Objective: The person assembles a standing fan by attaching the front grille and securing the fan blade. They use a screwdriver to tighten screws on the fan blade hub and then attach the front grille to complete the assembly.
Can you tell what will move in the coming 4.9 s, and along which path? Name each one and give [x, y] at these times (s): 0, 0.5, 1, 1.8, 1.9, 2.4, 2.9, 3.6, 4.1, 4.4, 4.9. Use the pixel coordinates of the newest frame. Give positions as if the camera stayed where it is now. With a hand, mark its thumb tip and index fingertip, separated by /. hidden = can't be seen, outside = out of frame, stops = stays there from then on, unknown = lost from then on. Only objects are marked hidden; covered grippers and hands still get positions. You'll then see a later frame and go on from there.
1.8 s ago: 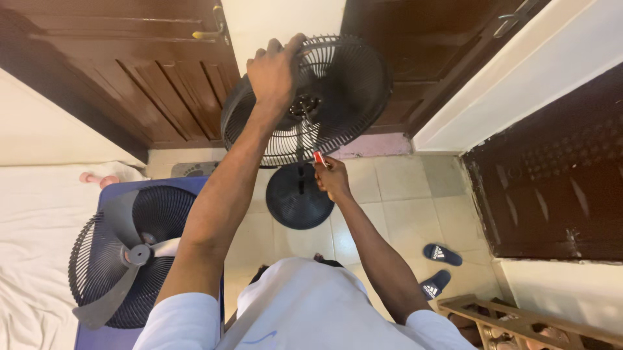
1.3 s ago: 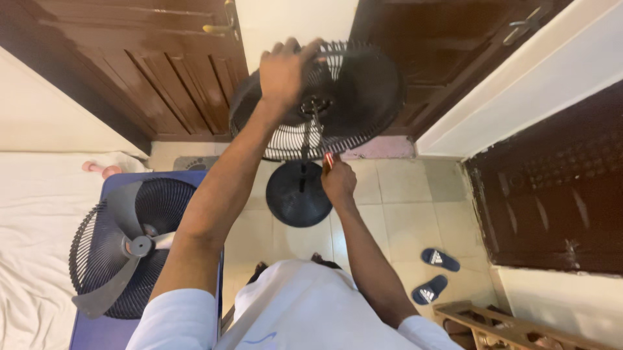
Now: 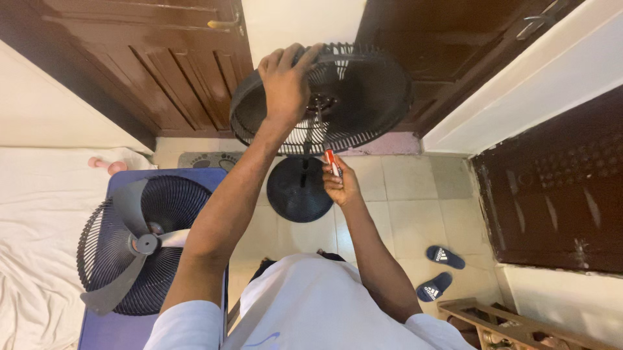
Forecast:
red and white handled screwdriver: [329, 153] [327, 153] [315, 152] [313, 147] [314, 148] [315, 149] [320, 148] [319, 157] [319, 148] stops
left hand: [303, 65]/[320, 45] [306, 147]/[300, 133] [310, 149]/[321, 146] [311, 144]/[317, 144] [311, 144]/[318, 144] [312, 148]/[318, 148] stops
right hand: [333, 158]/[326, 160] [329, 161]/[329, 163] [322, 157]/[317, 162] [313, 156]/[307, 161] [319, 156]/[309, 160] [320, 156]/[310, 162] [322, 155]/[315, 158] [314, 159]/[315, 164] [316, 157]/[311, 161] [316, 154]/[315, 160] [313, 160]/[319, 160]

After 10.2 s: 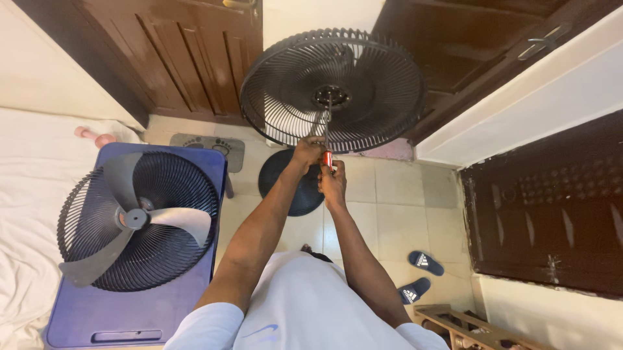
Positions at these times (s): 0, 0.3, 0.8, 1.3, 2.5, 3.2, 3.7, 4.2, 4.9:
left hand: [325, 148]/[324, 140] [325, 149]/[323, 140] [325, 148]/[324, 139] [325, 146]/[324, 138] [334, 111]/[326, 117] [331, 114]/[321, 120] [330, 115]/[321, 120] stops
right hand: [323, 165]/[328, 163] [322, 163]/[327, 162] [321, 165]/[327, 162] [323, 162]/[331, 158] [317, 155]/[328, 153] [318, 151]/[328, 159] [318, 156]/[328, 163] [326, 154]/[330, 155] [327, 151]/[322, 158]

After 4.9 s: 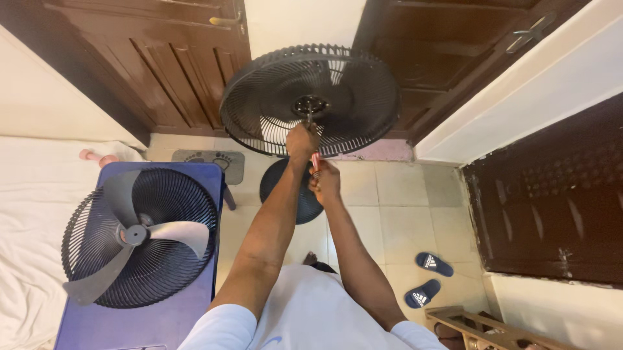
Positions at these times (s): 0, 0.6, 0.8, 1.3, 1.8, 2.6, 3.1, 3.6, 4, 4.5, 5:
right hand: [319, 158]/[314, 166] [319, 161]/[314, 164] [312, 165]/[312, 170] [309, 164]/[312, 173] [312, 165]/[312, 172] [315, 161]/[310, 171] [317, 160]/[319, 169] [308, 166]/[312, 170] stops

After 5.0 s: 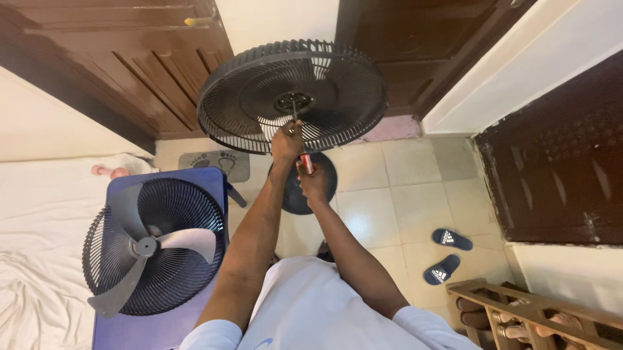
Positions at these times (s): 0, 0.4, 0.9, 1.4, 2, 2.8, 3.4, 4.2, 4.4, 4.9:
red and white handled screwdriver: [305, 157] [302, 155] [302, 157] [303, 158] [306, 158] [287, 190] [203, 283] [186, 318] [184, 317] [141, 326]
left hand: [300, 122]/[297, 131] [297, 121]/[296, 128] [300, 121]/[298, 130] [301, 121]/[300, 129] [302, 123]/[301, 130] [277, 148]/[279, 159] [191, 304]/[198, 301] [161, 344]/[158, 342] [158, 340]/[155, 337] [126, 335]/[127, 334]
right hand: [300, 163]/[302, 170] [303, 161]/[301, 168] [301, 164]/[299, 170] [302, 160]/[299, 171] [303, 157]/[303, 166] [285, 199]/[290, 201] [208, 292]/[214, 286] [189, 318]/[189, 313] [185, 319]/[187, 312] [143, 330]/[143, 322]

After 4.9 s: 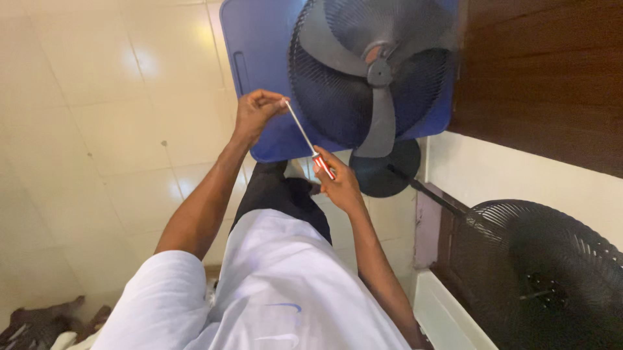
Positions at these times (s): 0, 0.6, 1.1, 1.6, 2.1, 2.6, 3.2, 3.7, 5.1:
red and white handled screwdriver: [314, 153] [369, 199] [424, 238] [465, 292] [461, 304] [478, 305] [506, 277] [511, 270] [514, 259]
small metal screw: [286, 101] [347, 130] [436, 165] [482, 213] [503, 253] [528, 268] [579, 277] [584, 272] [583, 268]
left hand: [282, 100]/[281, 97] [341, 130]/[348, 122] [428, 164]/[438, 160] [481, 211]/[486, 209] [503, 250]/[508, 251] [535, 268]/[535, 266] [544, 245]/[549, 244] outside outside
right hand: [315, 166]/[317, 146] [368, 222]/[371, 195] [418, 260]/[426, 232] [449, 303]/[474, 292] [449, 317]/[450, 309] [467, 309]/[463, 304] [498, 279]/[491, 274] [503, 272]/[495, 267] [500, 261]/[497, 254]

